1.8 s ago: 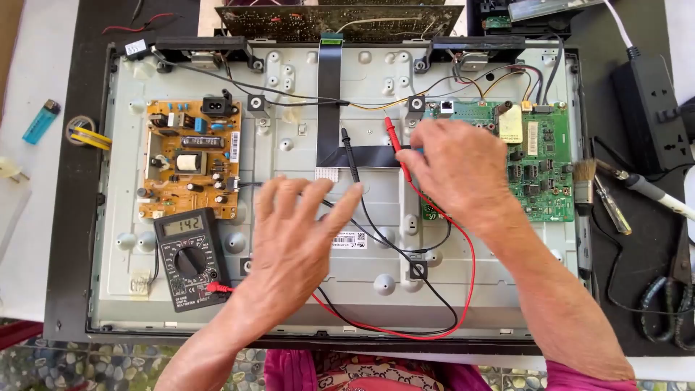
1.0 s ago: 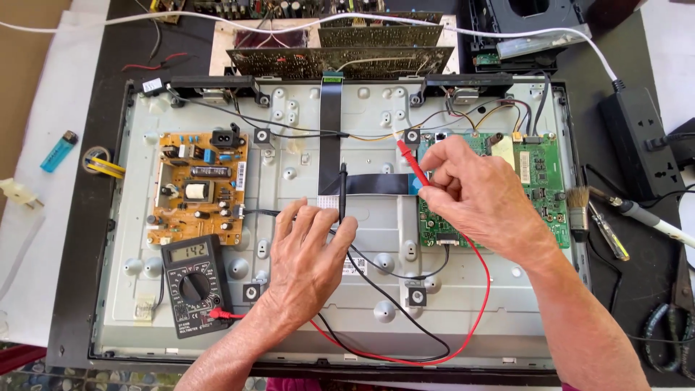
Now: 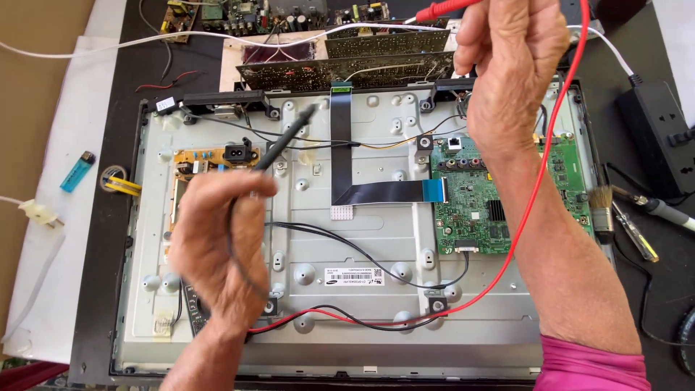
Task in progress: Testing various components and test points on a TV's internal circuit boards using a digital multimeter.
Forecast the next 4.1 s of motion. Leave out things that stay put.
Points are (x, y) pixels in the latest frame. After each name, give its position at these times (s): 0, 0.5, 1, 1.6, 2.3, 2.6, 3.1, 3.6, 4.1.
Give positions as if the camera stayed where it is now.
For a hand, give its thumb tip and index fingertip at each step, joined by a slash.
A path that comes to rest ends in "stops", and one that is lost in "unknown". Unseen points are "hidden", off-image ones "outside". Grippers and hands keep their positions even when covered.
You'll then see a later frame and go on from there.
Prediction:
red multimeter probe: (451, 7) (422, 35) (359, 86) (492, 39) (467, 100) (359, 225) (516, 139) (514, 143) (543, 127)
black multimeter probe: (281, 142) (360, 111) (341, 113) (224, 228) (257, 286) (369, 273) (540, 178) (537, 180) (563, 156)
black digital multimeter: (195, 310) (195, 310) (195, 310) (195, 310) (195, 310) (195, 310) (206, 298) (200, 314) (211, 300)
left hand: (248, 196)/(262, 185) (354, 121)/(365, 106) (330, 124)/(333, 99) (192, 302)/(198, 257) (256, 316)/(279, 279) (384, 301)/(386, 273) (246, 289)/(181, 266) (230, 312)/(190, 290) (241, 298)/(208, 276)
right hand: outside/(481, 12) (414, 41)/(401, 34) (343, 120)/(352, 101) (487, 57)/(490, 29) (459, 108)/(452, 97) (381, 264)/(358, 239) (499, 176)/(506, 161) (497, 180)/(504, 167) (528, 152)/(530, 145)

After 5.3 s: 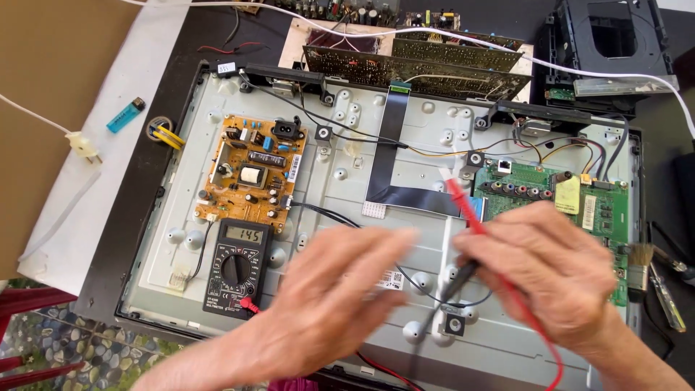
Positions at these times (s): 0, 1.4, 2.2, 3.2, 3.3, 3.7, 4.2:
red multimeter probe: (476, 226) (657, 127) (556, 130) (556, 129) (554, 134) (555, 132) (560, 132)
black multimeter probe: (459, 280) (519, 126) (489, 129) (445, 131) (433, 125) (412, 116) (420, 121)
left hand: (408, 294)/(403, 240) (524, 126)/(532, 123) (497, 132)/(503, 128) (451, 135)/(458, 129) (441, 129)/(449, 124) (419, 118)/(424, 109) (425, 120)/(434, 113)
right hand: (461, 254)/(463, 235) (686, 110)/(653, 123) (550, 128)/(548, 123) (558, 124)/(554, 121) (550, 126)/(548, 124) (557, 125)/(550, 121) (558, 125)/(555, 124)

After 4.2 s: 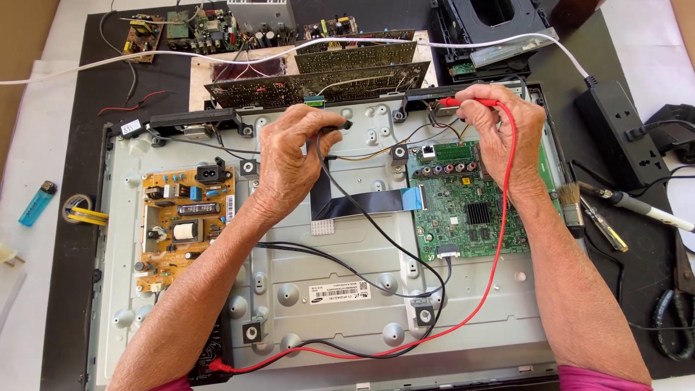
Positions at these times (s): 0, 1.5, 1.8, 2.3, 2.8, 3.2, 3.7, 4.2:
red multimeter probe: (465, 102) (462, 100) (459, 105) (453, 105) (454, 111) (514, 123) (465, 97) (459, 102)
black multimeter probe: (336, 127) (296, 134) (289, 142) (234, 155) (216, 152) (210, 182) (272, 208) (266, 228)
left hand: (340, 125)/(346, 116) (302, 137)/(302, 129) (298, 149)/(297, 140) (244, 157)/(240, 148) (225, 148)/(223, 139) (221, 190)/(226, 171) (275, 219)/(279, 204) (267, 238)/(269, 227)
right hand: (460, 97)/(459, 96) (459, 96)/(455, 93) (458, 100)/(455, 98) (450, 105)/(447, 101) (448, 108)/(446, 107) (556, 84)/(527, 107) (468, 88)/(462, 93) (456, 95)/(451, 97)

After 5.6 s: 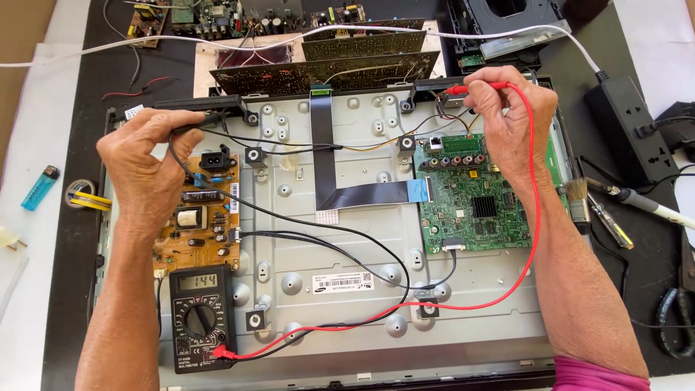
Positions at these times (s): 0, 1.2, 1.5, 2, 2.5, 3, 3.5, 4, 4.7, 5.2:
red multimeter probe: (472, 88) (461, 97) (461, 96) (461, 98) (459, 101) (456, 102) (454, 101) (573, 77) (453, 99) (466, 96)
left hand: (198, 124)/(201, 116) (206, 129)/(204, 120) (208, 132)/(204, 121) (204, 130)/(201, 124) (200, 129)/(199, 122) (204, 132)/(203, 120) (211, 140)/(209, 125) (206, 139)/(200, 127) stops
right hand: (477, 78)/(466, 83) (458, 88)/(455, 88) (457, 88)/(455, 88) (455, 90)/(453, 90) (450, 94)/(449, 93) (447, 95)/(443, 95) (446, 99)/(442, 97) (654, 60)/(587, 75) (449, 96)/(444, 91) (465, 87)/(458, 87)

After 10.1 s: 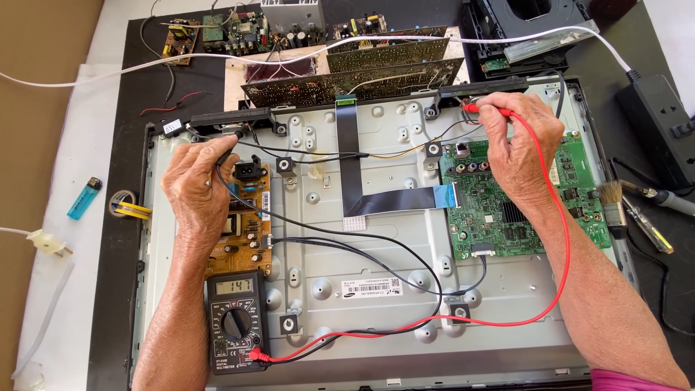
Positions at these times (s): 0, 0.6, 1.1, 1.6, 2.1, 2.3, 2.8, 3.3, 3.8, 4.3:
black multimeter probe: (228, 150) (231, 150) (232, 149) (205, 168) (204, 171) (205, 169) (210, 171) (202, 173) (199, 174) (192, 172)
left hand: (240, 150)/(237, 138) (243, 151)/(240, 138) (243, 151)/(241, 139) (232, 162)/(230, 160) (227, 163)/(224, 166) (228, 162)/(226, 165) (229, 161)/(226, 163) (221, 165)/(218, 171) (221, 163)/(219, 171) (214, 163)/(213, 169)

